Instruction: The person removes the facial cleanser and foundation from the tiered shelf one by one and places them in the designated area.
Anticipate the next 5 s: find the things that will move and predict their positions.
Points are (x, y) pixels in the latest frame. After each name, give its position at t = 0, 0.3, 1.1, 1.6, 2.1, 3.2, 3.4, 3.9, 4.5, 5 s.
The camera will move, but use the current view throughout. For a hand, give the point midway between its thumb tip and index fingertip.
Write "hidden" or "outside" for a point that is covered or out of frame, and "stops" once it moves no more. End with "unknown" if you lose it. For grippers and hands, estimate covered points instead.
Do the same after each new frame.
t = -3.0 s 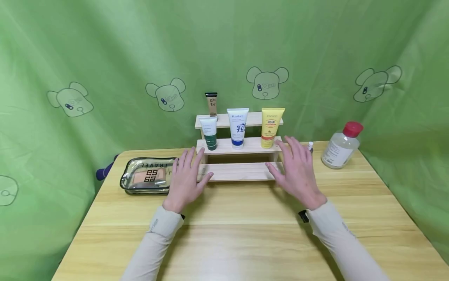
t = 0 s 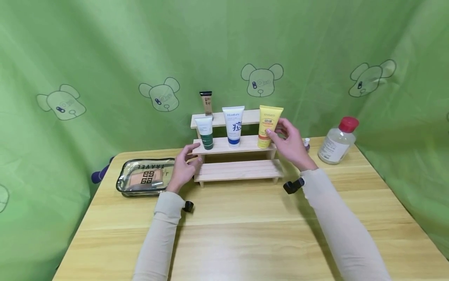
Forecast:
yellow cleanser tube: (268, 126) (277, 130) (292, 155) (292, 168) (291, 172) (292, 180) stops
right hand: (278, 126) (286, 130) (305, 148) (307, 156) (303, 160) (301, 166) (301, 162) (293, 146) (274, 130) (256, 126)

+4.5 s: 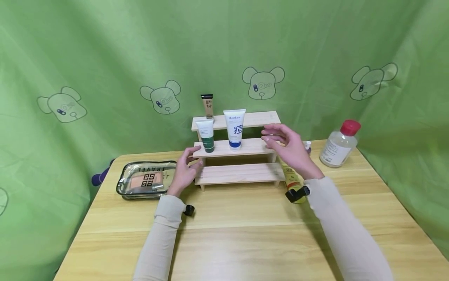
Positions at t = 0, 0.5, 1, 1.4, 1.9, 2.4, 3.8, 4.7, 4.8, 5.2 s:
white and blue cleanser tube: (235, 128) (235, 128) (234, 128) (234, 128) (237, 128) (245, 133) (273, 147) (295, 159) (296, 161) (303, 168)
right hand: (275, 133) (258, 128) (249, 129) (246, 129) (247, 128) (255, 130) (283, 142) (304, 152) (306, 154) (312, 160)

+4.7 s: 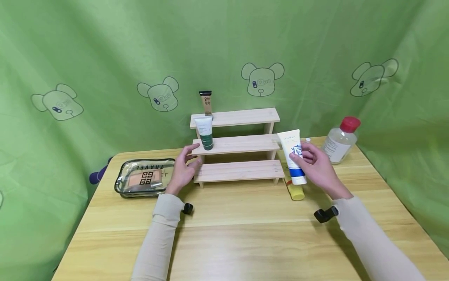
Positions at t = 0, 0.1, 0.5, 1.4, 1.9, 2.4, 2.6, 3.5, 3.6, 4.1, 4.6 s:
white and blue cleanser tube: (294, 156) (296, 159) (303, 165) (311, 175) (309, 178) (307, 179) (308, 180) (306, 176) stops
right hand: (303, 150) (305, 152) (312, 157) (321, 166) (321, 168) (319, 168) (319, 165) (278, 148) (273, 146) (256, 140) (240, 135)

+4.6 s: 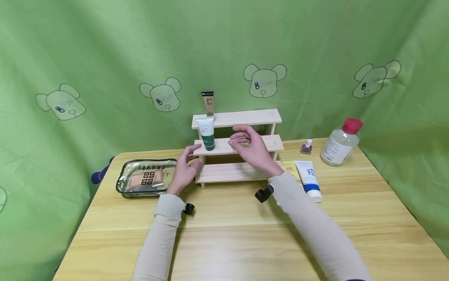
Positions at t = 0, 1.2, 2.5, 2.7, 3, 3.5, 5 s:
white and green cleanser tube: (207, 133) (207, 133) (228, 136) (234, 137) (240, 138) (249, 139) (293, 146)
right hand: (242, 136) (219, 135) (239, 137) (245, 138) (252, 139) (261, 140) (304, 145)

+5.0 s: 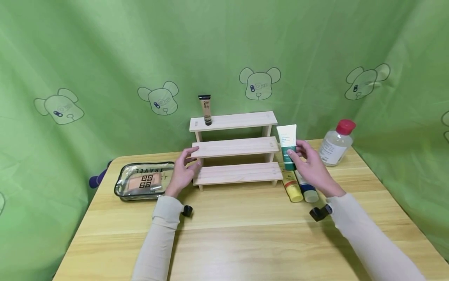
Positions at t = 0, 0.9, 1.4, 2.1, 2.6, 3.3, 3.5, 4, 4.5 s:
white and green cleanser tube: (288, 147) (306, 157) (314, 165) (318, 175) (318, 180) stops
right hand: (299, 146) (317, 155) (328, 162) (331, 171) (332, 176) (335, 170) (332, 164) (313, 151) (295, 143)

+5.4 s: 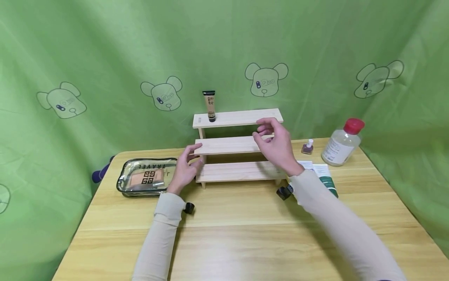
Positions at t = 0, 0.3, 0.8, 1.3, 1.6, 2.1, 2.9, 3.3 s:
beige foundation tube with black cap: (210, 105) (210, 105) (210, 105) (210, 105) (210, 105) (210, 105) (215, 105) (225, 103)
right hand: (266, 129) (259, 125) (249, 120) (239, 113) (232, 110) (227, 106) (225, 106) (235, 103)

